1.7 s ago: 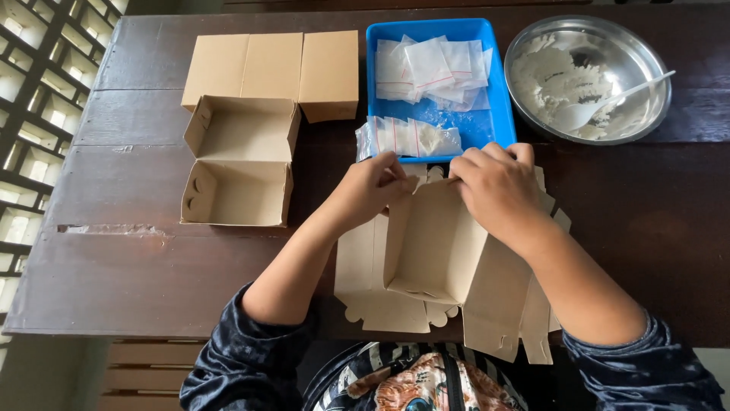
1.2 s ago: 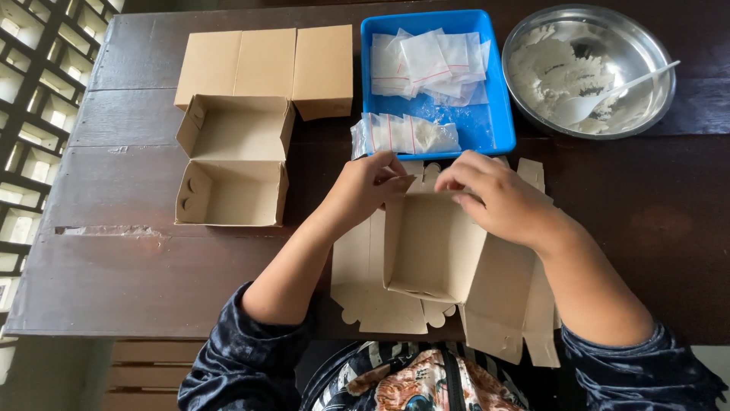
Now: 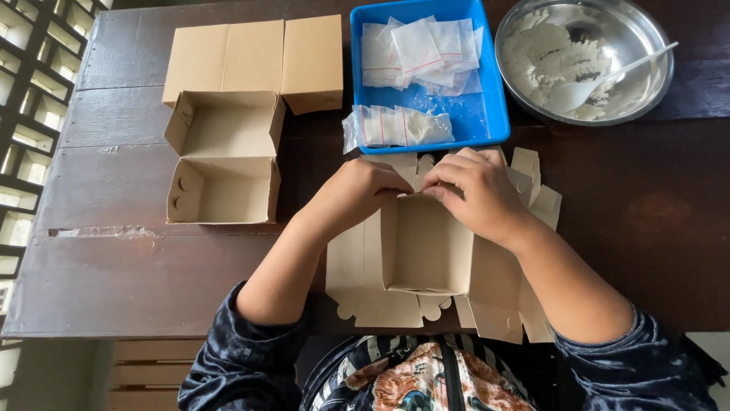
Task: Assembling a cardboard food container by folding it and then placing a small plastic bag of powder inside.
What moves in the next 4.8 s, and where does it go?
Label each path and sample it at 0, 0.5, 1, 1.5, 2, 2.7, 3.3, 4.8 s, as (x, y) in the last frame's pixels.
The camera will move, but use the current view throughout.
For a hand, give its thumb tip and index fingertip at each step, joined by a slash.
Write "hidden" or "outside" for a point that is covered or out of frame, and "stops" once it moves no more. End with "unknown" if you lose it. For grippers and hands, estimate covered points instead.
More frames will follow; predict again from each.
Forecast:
left hand: (396, 192)/(411, 187) (397, 196)/(411, 189) (408, 195)/(413, 190) (405, 193)/(414, 184) (410, 199)/(412, 184) (405, 200)/(406, 197) (420, 199)/(423, 193) (421, 199)/(425, 192)
right hand: (426, 191)/(429, 187) (424, 188)/(428, 185) (432, 184)/(434, 184) (424, 193)/(429, 187) (424, 198)/(438, 195) (459, 193)/(457, 174) (459, 191)/(446, 185) (453, 193)/(445, 199)

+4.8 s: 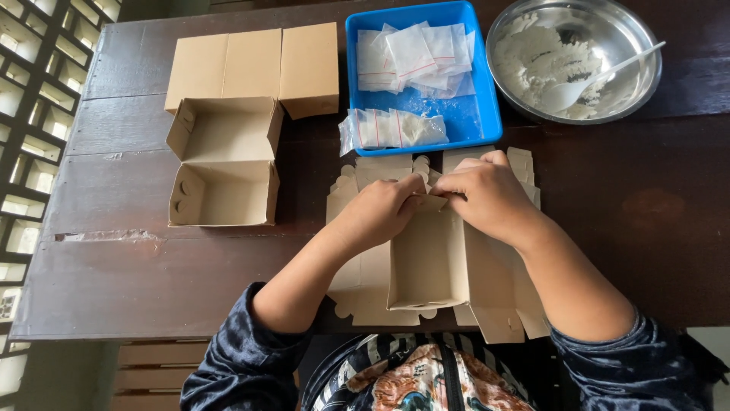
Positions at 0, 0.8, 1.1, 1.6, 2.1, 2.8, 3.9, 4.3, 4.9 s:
cardboard clamshell container: (459, 256) (456, 258) (455, 260) (455, 259) (456, 259) (454, 263) (447, 242) (435, 248) (441, 232)
left hand: (415, 200)/(420, 192) (414, 201)/(419, 186) (419, 207)/(421, 202) (422, 206)/(421, 199) (420, 204)/(421, 200) (421, 209)/(426, 187) (414, 190)/(426, 171) (416, 175)/(424, 160) (415, 152)/(416, 149)
right hand: (447, 193)/(439, 199) (435, 204)/(442, 194) (433, 196)/(444, 195) (438, 194)/(444, 193) (437, 192)/(445, 192) (436, 203)/(436, 198) (483, 184)/(478, 166) (471, 158)/(456, 151) (474, 142)/(464, 131)

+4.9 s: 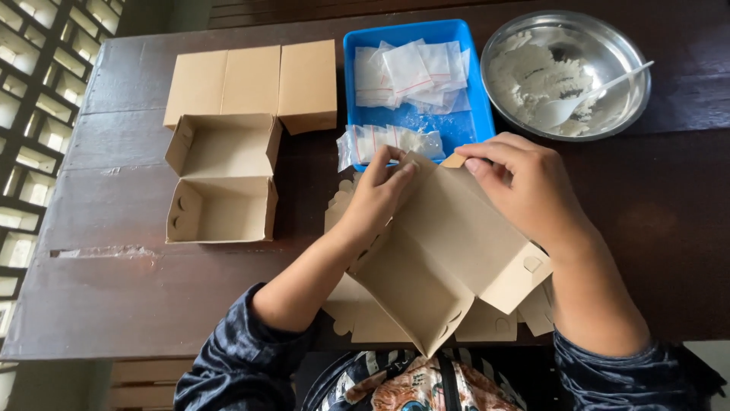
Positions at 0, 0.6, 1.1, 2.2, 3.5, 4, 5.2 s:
cardboard clamshell container: (439, 249) (457, 231) (447, 222) (460, 209) (479, 212) (447, 217) (430, 214)
left hand: (412, 170)/(413, 167) (396, 172)/(396, 170) (399, 175)/(399, 174) (427, 189)/(419, 194) (454, 215)/(451, 179) (393, 174)/(407, 160) (464, 238)/(460, 242)
right hand: (470, 161)/(460, 151) (443, 151)/(444, 133) (457, 154)/(463, 139) (441, 192)/(450, 194) (451, 198)/(452, 194) (541, 210)/(573, 193) (517, 227)/(521, 226)

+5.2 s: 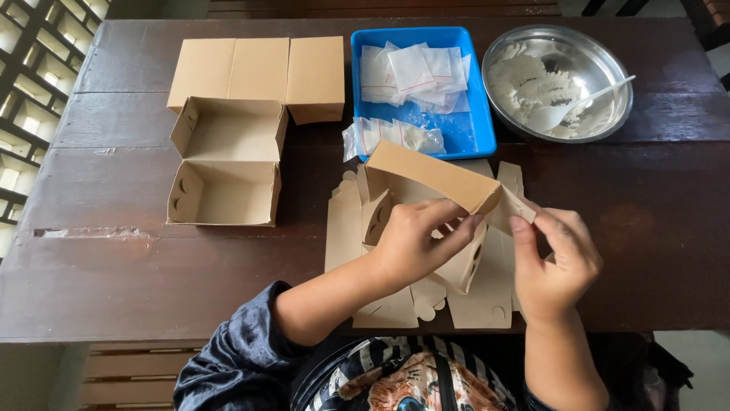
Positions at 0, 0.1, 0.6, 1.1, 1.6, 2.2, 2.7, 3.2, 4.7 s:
cardboard clamshell container: (439, 200) (440, 200) (434, 207) (435, 206) (435, 208) (449, 214) (451, 216) (450, 221) (447, 245)
left hand: (473, 222)/(468, 226) (474, 220)/(470, 221) (485, 226)/(480, 226) (478, 232)/(480, 230) (473, 218)/(475, 214) (475, 233)/(481, 223) (431, 226)/(412, 141) (409, 205)/(422, 160) (388, 270)/(419, 249)
right hand: (521, 214)/(525, 212) (523, 216)/(530, 214) (494, 221)/(506, 225) (491, 222)/(503, 227) (486, 225)/(498, 230) (506, 219)/(522, 226) (524, 207)/(530, 232) (509, 223)/(539, 204) (514, 259)/(502, 237)

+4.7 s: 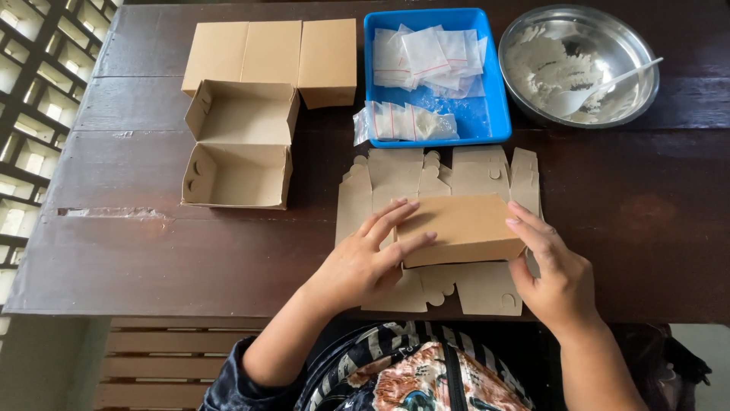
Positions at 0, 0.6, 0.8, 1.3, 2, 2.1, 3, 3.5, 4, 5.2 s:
cardboard clamshell container: (459, 231) (444, 229) (421, 232) (67, 161) (139, 152) (149, 153) (161, 159) (161, 163) (159, 166) (262, 154)
cardboard clamshell container: (241, 144) (241, 144) (241, 144) (241, 144) (241, 144) (241, 144) (258, 154) (258, 156) (258, 156) (412, 210)
left hand: (398, 255)/(430, 232) (408, 237)/(409, 226) (374, 223)/(375, 237) (50, 172)/(73, 171) (112, 144)/(99, 166) (121, 141)/(117, 164) (126, 153)/(133, 165) (120, 163)/(126, 175) (121, 168)/(128, 178) (228, 152)/(231, 167)
right hand: (527, 247)/(516, 223) (496, 193)/(495, 184) (510, 187)/(482, 162) (537, 152)/(505, 149) (522, 161)/(500, 160) (519, 163)/(498, 161) (290, 136)/(310, 125) (351, 101)/(349, 60) (308, 120)/(327, 109) (457, 190)/(471, 177)

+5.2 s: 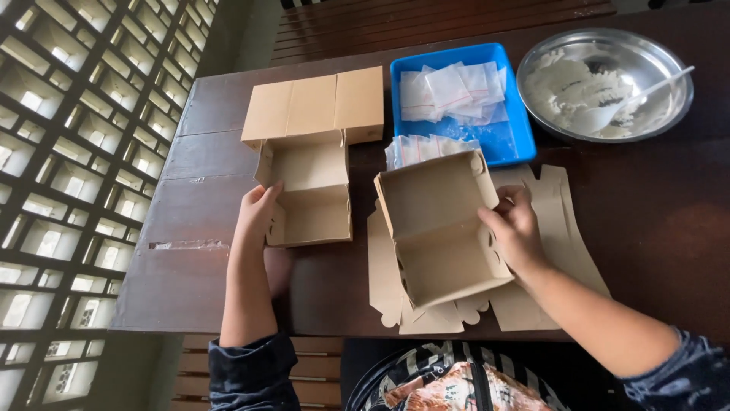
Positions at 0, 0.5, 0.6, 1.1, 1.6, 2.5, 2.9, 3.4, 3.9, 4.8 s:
cardboard clamshell container: (443, 231) (449, 214) (452, 215) (480, 210) (459, 244) (463, 247) (453, 216) (438, 200) (438, 201) (470, 236)
small plastic bag of powder: (468, 147) (468, 147) (468, 147) (468, 147) (468, 147) (461, 143) (475, 117) (501, 180) (468, 212) (497, 257)
left hand: (278, 189)/(281, 201) (286, 190)/(287, 193) (284, 189)/(282, 190) (418, 219)/(384, 181) (411, 210)/(397, 204) (420, 208)/(428, 194) (403, 195)/(412, 179) (395, 195)/(400, 183) (398, 196)/(398, 180) (421, 215)/(427, 191)
right hand: (486, 209)/(499, 197) (490, 198)/(502, 185) (494, 197)/(504, 183) (524, 192)/(536, 175) (530, 205)/(516, 186) (455, 156)/(451, 133) (490, 105)/(497, 106) (516, 168)/(505, 135) (480, 202)/(470, 200) (488, 140)/(483, 131)

